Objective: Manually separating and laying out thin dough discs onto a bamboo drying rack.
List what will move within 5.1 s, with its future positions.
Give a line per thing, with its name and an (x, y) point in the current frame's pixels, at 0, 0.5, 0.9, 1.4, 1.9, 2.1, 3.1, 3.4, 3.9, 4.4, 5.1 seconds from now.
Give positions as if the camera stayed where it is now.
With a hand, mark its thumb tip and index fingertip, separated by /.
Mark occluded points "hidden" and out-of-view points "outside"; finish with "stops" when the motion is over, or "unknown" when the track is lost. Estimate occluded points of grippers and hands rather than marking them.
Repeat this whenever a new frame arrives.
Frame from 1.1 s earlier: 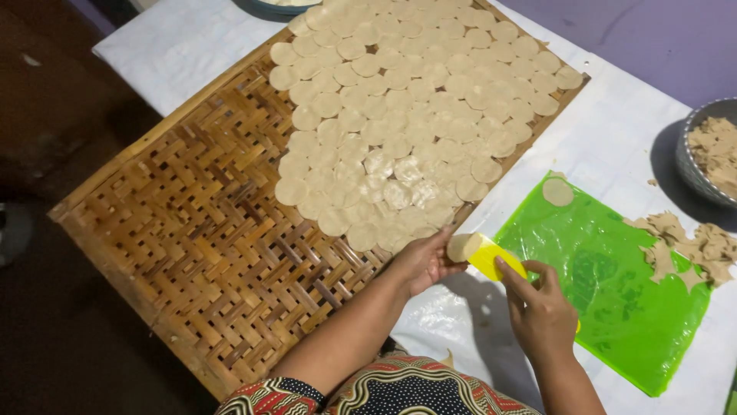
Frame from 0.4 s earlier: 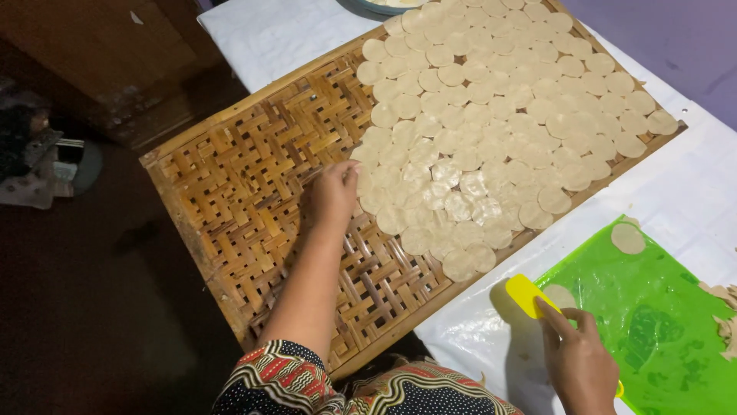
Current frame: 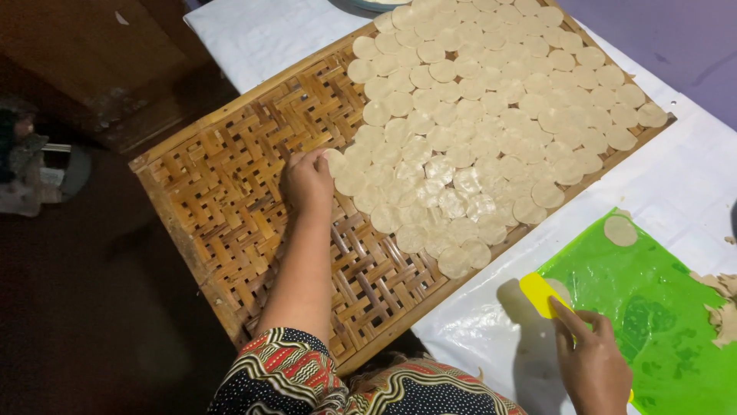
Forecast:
yellow plastic spatula: (548, 301) (594, 345) (573, 336) (549, 314) (525, 311) (529, 313) (551, 312) (617, 294) (628, 266) (579, 258) (522, 280)
thin round dough disc: (332, 160) (335, 158) (347, 149) stops
thin round dough disc: (555, 293) (555, 293) (555, 293) (516, 291) (482, 261) (441, 225) (332, 169) (332, 167) stops
thin round dough disc: (621, 231) (621, 231) (621, 231) (621, 231) (621, 231) (621, 231) (621, 231) (621, 231) (621, 231) (551, 234) (444, 207)
left hand: (321, 161)/(324, 155) (327, 156)/(313, 138) (416, 194)/(418, 177) (499, 253)/(503, 261) (482, 259)/(487, 247) (439, 215)/(443, 197) (324, 132)/(323, 108) (364, 155)/(355, 124) (467, 241)/(472, 212) (482, 227)/(502, 247) (439, 199)/(444, 195)
right hand: (558, 330)/(556, 306) (596, 368)/(595, 351) (579, 359)/(575, 340) (557, 344)/(553, 319) (536, 338)/(527, 317) (541, 342)/(533, 320) (558, 342)/(558, 321) (614, 312)/(612, 297) (633, 283)/(623, 272) (586, 283)/(585, 258) (537, 302)/(527, 284)

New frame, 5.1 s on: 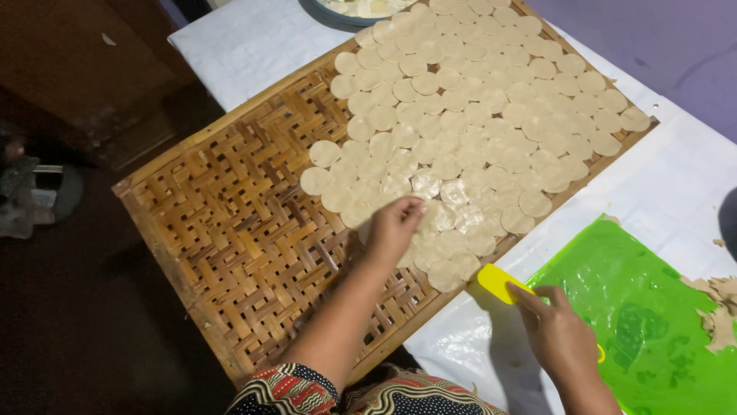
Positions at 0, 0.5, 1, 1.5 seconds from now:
yellow plastic spatula: (507, 287) (531, 303) (553, 319) (713, 392)
thin round dough disc: (424, 219) (353, 147) (343, 134) (349, 127)
left hand: (419, 211)/(424, 206) (346, 138)/(347, 135) (326, 123)/(331, 112) (517, 272)/(527, 247)
right hand: (521, 309)/(512, 291) (547, 333)/(537, 310) (568, 349)/(561, 324) (708, 400)/(710, 399)

